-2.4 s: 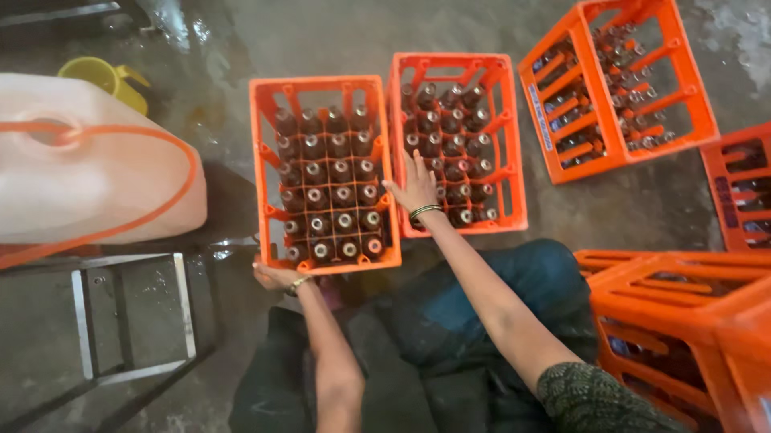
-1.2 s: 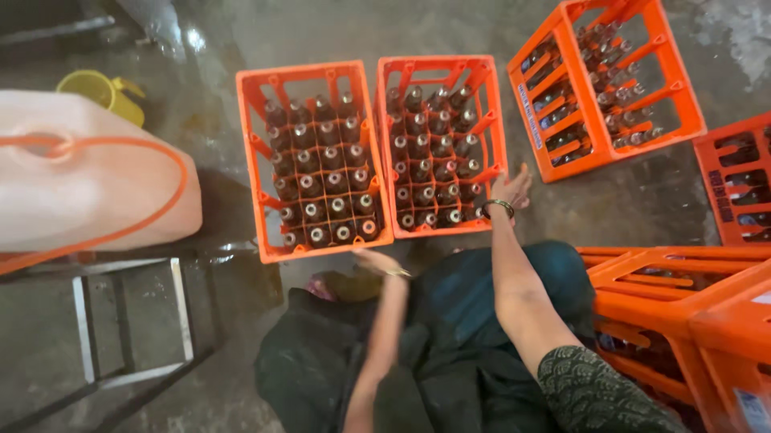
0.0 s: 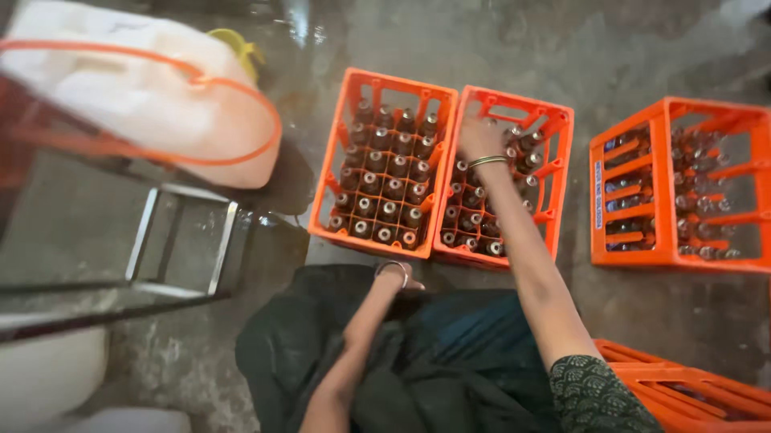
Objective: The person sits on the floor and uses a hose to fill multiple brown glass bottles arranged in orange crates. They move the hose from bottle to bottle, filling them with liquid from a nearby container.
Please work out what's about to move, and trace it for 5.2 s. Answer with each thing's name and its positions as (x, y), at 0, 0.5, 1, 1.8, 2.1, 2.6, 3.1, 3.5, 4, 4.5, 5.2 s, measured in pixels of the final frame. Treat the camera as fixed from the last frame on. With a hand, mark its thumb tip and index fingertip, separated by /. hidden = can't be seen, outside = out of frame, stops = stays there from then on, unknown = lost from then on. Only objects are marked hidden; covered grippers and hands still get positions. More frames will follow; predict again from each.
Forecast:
orange filling hose: (229, 161) (229, 161) (213, 167) (253, 170) (258, 195) (257, 223) (253, 219) (313, 271) (323, 261) (313, 256) (239, 215)
left hand: (422, 291)/(402, 280) (398, 272)/(399, 255) (415, 230)/(417, 219) (353, 183)/(344, 176) (310, 162)/(302, 154) (277, 160)/(260, 141) (321, 165)/(310, 151) (406, 264)/(402, 253) (444, 275)/(445, 263) (412, 265)/(413, 260) outside
right hand: (454, 128)/(461, 130) (296, 104)/(282, 97) (194, 94)/(176, 48) (257, 62)/(253, 51) (293, 88)/(290, 79) (288, 121)/(287, 112) (218, 65)/(198, 55) (405, 92)/(405, 90) (360, 213)/(354, 208) (348, 214)/(352, 212) (324, 215)/(331, 210)

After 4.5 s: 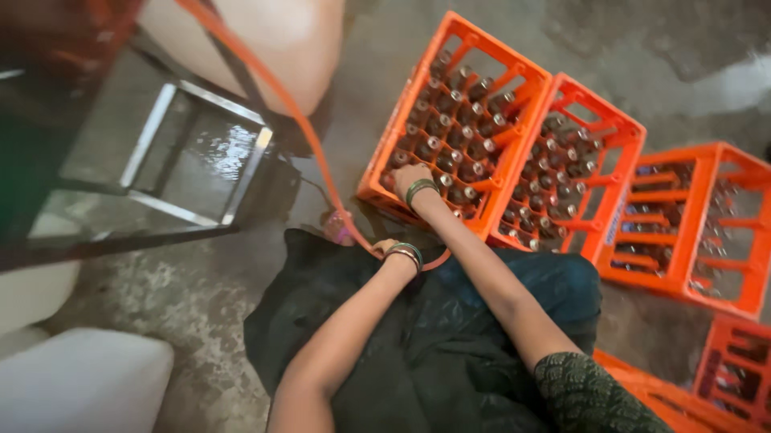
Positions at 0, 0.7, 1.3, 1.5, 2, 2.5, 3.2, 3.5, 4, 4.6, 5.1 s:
orange filling hose: (337, 204) (285, 133) (299, 125) (291, 140) (279, 135) (307, 180) hidden hidden hidden (269, 125) (282, 131)
left hand: (431, 251)/(432, 246) outside outside outside outside outside (534, 266)/(547, 242) (506, 289)/(548, 262) (508, 287)/(541, 257) (384, 99)/(339, 56) (408, 173)/(399, 135)
right hand: (391, 179)/(393, 178) (370, 169)/(376, 167) (368, 166)/(371, 161) (367, 166)/(370, 160) (366, 168)/(367, 164) (360, 177)/(372, 178) (383, 188)/(391, 189) (389, 184)/(396, 184) (394, 192)/(399, 190) (376, 174)/(383, 172) (377, 167)/(383, 166)

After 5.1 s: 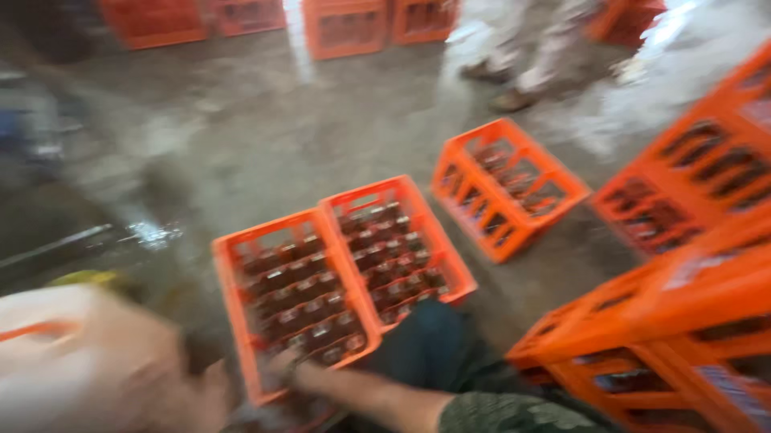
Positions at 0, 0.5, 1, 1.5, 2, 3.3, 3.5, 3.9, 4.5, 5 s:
orange filling hose: (253, 414) (264, 407) (249, 418) (251, 411) (252, 412) (278, 414) (282, 400) (285, 390) (288, 396) (283, 397)
left hand: (326, 350)/(295, 342) outside outside outside outside (425, 375)/(421, 374) (426, 373)/(423, 372) (429, 373)/(424, 371) (408, 378)/(402, 380) (409, 359)/(394, 347)
right hand: (329, 353)/(334, 346) (322, 371)/(322, 361) (320, 367)/(320, 358) (326, 354)/(327, 348) (326, 356)/(325, 350) (335, 349)/(331, 336) (338, 344)/(331, 335) (339, 347)/(333, 335) (341, 343)/(340, 335) (347, 336)/(352, 321)

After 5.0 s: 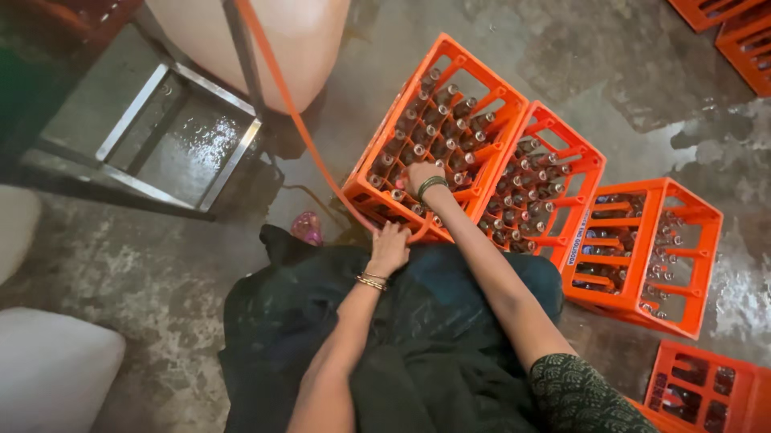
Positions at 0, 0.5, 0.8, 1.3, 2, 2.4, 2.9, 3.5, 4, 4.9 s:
orange filling hose: (313, 150) (313, 171) (327, 188) (322, 204) (332, 184) (329, 178) (337, 169) (343, 167) (336, 175) (338, 161)
left hand: (408, 252)/(410, 232) (418, 259)/(421, 256) (412, 264)/(411, 257) (421, 261)/(421, 256) (429, 266)/(427, 263) (433, 274)/(430, 270) (444, 268)/(442, 270) (448, 282)/(445, 279) (444, 284)/(441, 281) (442, 289)/(439, 287)
right hand: (399, 184)/(413, 180) (404, 190)/(419, 190) (400, 191)/(415, 190) (402, 193)/(415, 187) (435, 197)/(443, 197) (428, 198)/(437, 199) (426, 205)/(435, 207) (424, 201)/(433, 204) (458, 213)/(460, 211) (446, 216)/(456, 221)

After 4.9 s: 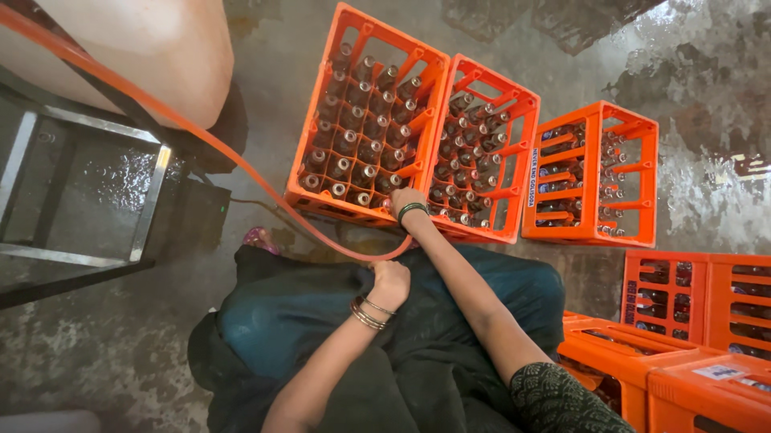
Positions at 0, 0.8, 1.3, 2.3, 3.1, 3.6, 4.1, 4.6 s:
left hand: (399, 278)/(396, 276) (403, 277)/(400, 275) (411, 297)/(408, 288) stops
right hand: (385, 201)/(396, 203) (387, 201)/(399, 202) (397, 175)/(411, 178) (398, 178)/(409, 181) (391, 168)/(398, 166) (378, 168)/(383, 170) stops

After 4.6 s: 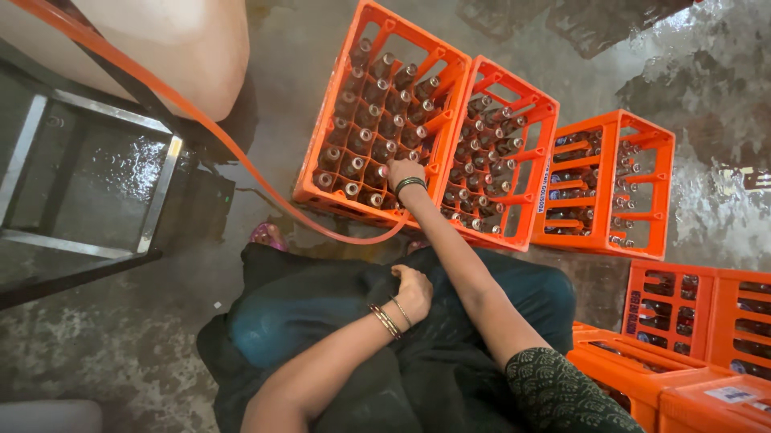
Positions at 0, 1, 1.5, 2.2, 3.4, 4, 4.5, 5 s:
orange filling hose: (251, 168) (244, 166) (253, 168) (251, 164) (243, 169) (233, 168) (230, 158) (229, 170)
left hand: (418, 298)/(414, 289) (421, 298)/(417, 283) (427, 291)/(422, 277) (476, 299)/(464, 287) (480, 290)/(468, 274) (478, 289)/(465, 282) (470, 280)/(460, 277) (461, 250)/(463, 254)
right hand: (389, 168)/(393, 170) (361, 158)/(369, 158) (361, 160)/(368, 162) (358, 158)/(365, 157) (332, 151)/(335, 149) (331, 150)/(336, 146) (337, 129)/(344, 124) (333, 123)/(354, 122)

